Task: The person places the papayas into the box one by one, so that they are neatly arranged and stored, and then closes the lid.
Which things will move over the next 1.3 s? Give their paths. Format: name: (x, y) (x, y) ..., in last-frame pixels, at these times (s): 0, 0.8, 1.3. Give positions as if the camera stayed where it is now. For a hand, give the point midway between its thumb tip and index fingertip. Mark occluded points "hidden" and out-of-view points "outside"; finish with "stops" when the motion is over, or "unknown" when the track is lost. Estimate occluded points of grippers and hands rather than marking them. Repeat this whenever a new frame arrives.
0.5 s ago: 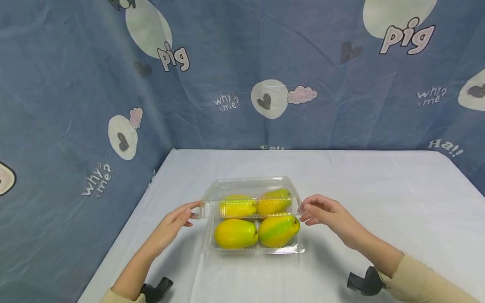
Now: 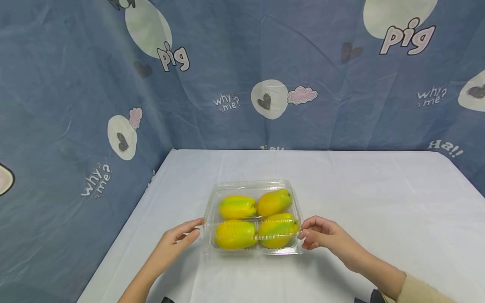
left hand: (196, 224) (202, 231) (202, 234)
right hand: (294, 231) (295, 240) (292, 247)

